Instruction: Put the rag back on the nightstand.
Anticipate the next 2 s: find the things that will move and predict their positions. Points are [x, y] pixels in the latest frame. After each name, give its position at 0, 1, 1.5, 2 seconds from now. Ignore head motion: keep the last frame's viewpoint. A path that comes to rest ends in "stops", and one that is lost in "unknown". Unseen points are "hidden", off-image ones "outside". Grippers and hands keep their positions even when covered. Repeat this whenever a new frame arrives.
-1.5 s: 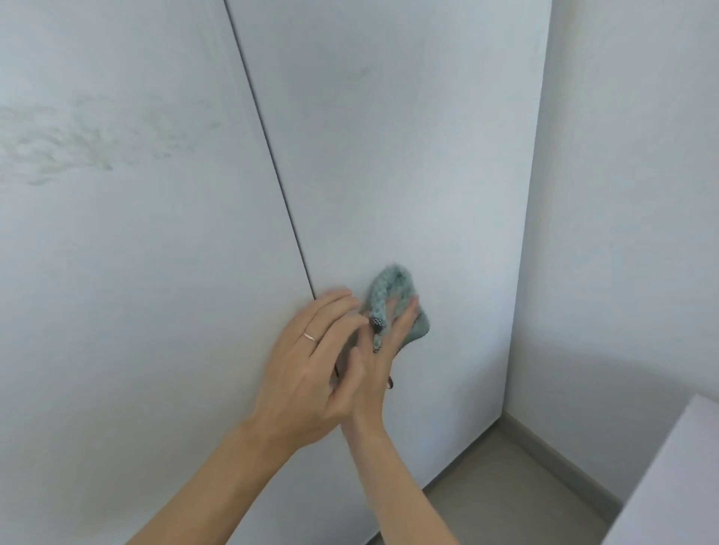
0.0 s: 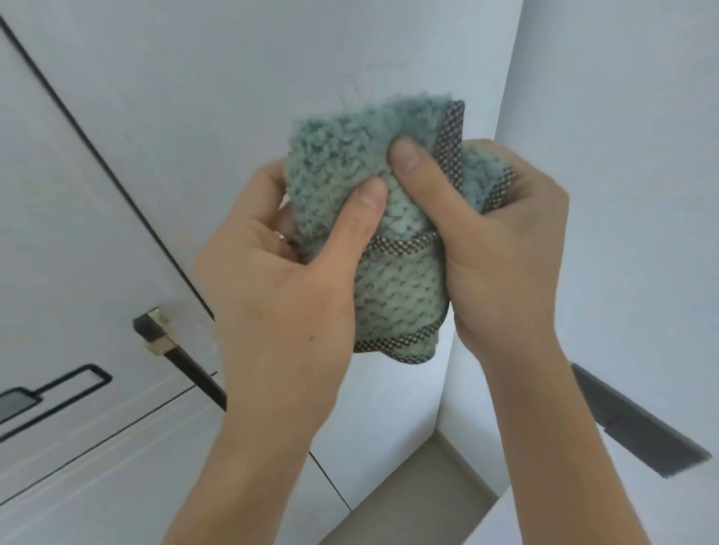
green knitted rag: [388, 225] hidden outside outside

